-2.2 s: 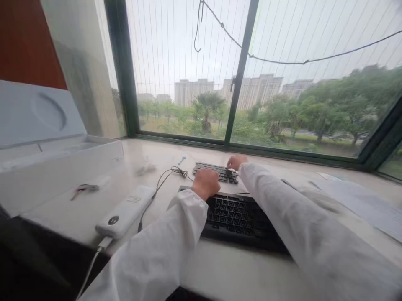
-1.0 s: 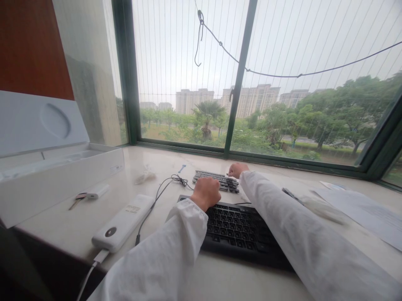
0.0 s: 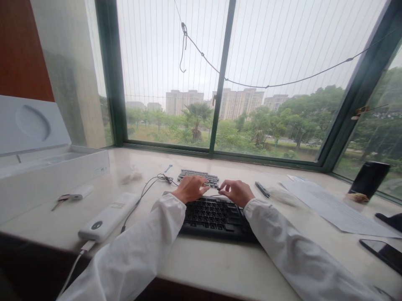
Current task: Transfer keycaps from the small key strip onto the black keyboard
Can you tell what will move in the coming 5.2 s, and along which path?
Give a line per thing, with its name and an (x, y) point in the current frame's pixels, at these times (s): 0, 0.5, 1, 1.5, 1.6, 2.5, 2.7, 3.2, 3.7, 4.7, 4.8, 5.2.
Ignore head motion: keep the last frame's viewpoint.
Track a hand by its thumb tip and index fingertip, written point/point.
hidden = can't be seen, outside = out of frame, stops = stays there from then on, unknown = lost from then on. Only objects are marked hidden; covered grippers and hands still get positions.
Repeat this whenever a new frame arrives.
small black keycap: (219, 189) (217, 193) (214, 199) stops
left hand: (209, 186)/(209, 181) (215, 191)/(214, 191) (215, 197)/(213, 196) stops
right hand: (219, 190)/(221, 188) (218, 196)/(218, 193) (215, 198)/(215, 196) stops

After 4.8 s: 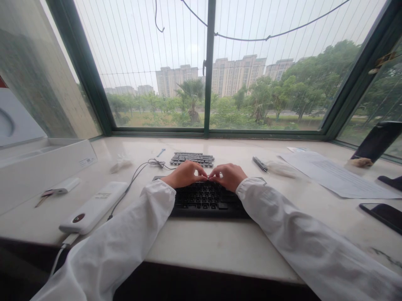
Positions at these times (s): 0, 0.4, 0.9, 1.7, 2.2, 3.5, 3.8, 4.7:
left hand: (208, 180)/(208, 178) (208, 179)/(207, 178) (208, 181)/(207, 179) (207, 179)/(207, 179) (207, 179)/(205, 178) (196, 167)/(194, 169) (195, 167)/(194, 169) (190, 162)/(188, 167)
right hand: (210, 178)/(210, 178) (210, 178)/(209, 177) (210, 178)/(210, 178) (210, 178)/(210, 178) (213, 181)/(214, 183) (211, 178)/(208, 180) (217, 175)/(215, 177) (213, 157)/(213, 160)

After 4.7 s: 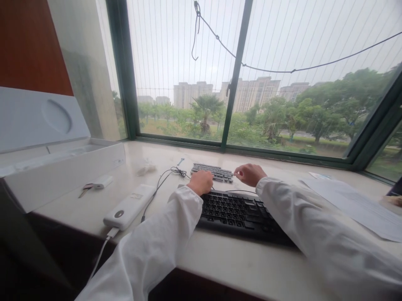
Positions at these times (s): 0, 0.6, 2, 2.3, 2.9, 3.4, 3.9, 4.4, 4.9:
small black keycap: hidden (221, 168) (225, 193) stops
left hand: (213, 176)/(209, 180) (213, 176)/(207, 175) (225, 187)/(223, 187) (226, 193)/(224, 192) stops
right hand: (236, 174)/(235, 176) (220, 167)/(221, 166) (225, 193)/(226, 192) stops

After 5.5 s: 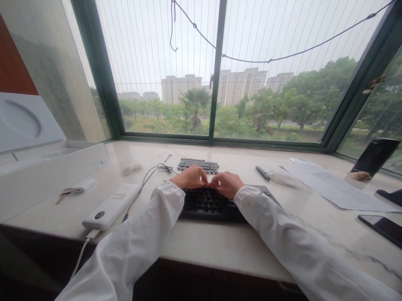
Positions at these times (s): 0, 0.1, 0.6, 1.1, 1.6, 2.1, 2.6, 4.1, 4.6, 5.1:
small black keycap: hidden hidden hidden hidden hidden hidden hidden (206, 163) (205, 177) (204, 184)
left hand: (208, 186)/(209, 186) (208, 186)/(208, 186) (203, 178)/(204, 179) (202, 176)/(202, 177) (202, 175)/(201, 177) (201, 175)/(200, 176) (197, 176)/(197, 177) (197, 171)/(195, 172) (206, 182)/(205, 180) (204, 182)/(203, 183)
right hand: (213, 185)/(211, 187) (213, 181)/(212, 183) (212, 180)/(212, 181) (216, 182)/(216, 183) (225, 184)/(225, 185) (233, 185)/(234, 185) (228, 171)/(230, 173) (207, 164)/(207, 163) (205, 179)/(206, 177) (205, 184)/(206, 182)

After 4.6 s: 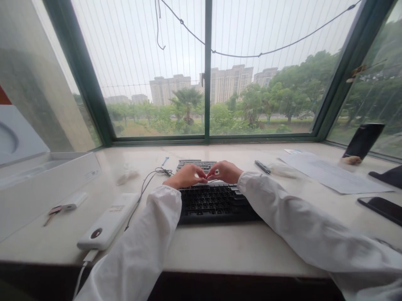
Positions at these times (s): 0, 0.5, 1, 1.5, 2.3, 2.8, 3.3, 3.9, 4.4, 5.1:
small black keycap: (207, 178) (207, 185) (207, 186) (207, 187) (204, 186) hidden hidden hidden hidden hidden
small black keycap: hidden hidden hidden hidden hidden hidden hidden (201, 161) (203, 159) (203, 175)
left hand: (209, 183)/(207, 180) (206, 184)/(205, 184) (207, 186)/(205, 185) (208, 187)/(205, 186) (199, 174)/(197, 176) (201, 169)/(195, 175) (197, 173)/(192, 176) (195, 172)/(191, 175) (196, 172)/(191, 176) (201, 179)/(202, 179)
right hand: (207, 180)/(207, 178) (208, 185)/(208, 182) (208, 187)/(208, 183) (209, 187)/(208, 185) (208, 177)/(209, 176) (216, 170)/(218, 173) (203, 160)/(204, 160) (201, 160)/(202, 159) (204, 159)/(206, 159) (204, 178)/(205, 176)

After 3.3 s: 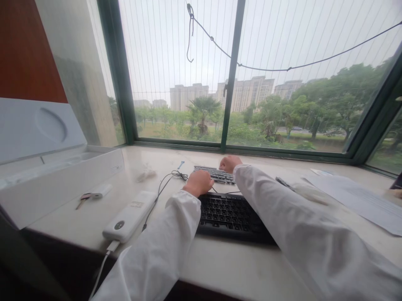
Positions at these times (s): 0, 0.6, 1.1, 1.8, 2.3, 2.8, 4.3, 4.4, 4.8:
small black keycap: hidden (217, 169) (220, 167) (220, 184) (220, 194) stops
left hand: (214, 181)/(208, 183) (212, 180)/(207, 182) (213, 180)/(207, 184) (219, 188)/(219, 188) (221, 193)/(218, 192) (220, 195)/(217, 193) (221, 197)/(218, 194) stops
right hand: (220, 169)/(221, 169) (217, 168)/(217, 167) (221, 168)/(222, 168) (221, 187)/(222, 185) (221, 196)/(220, 192) stops

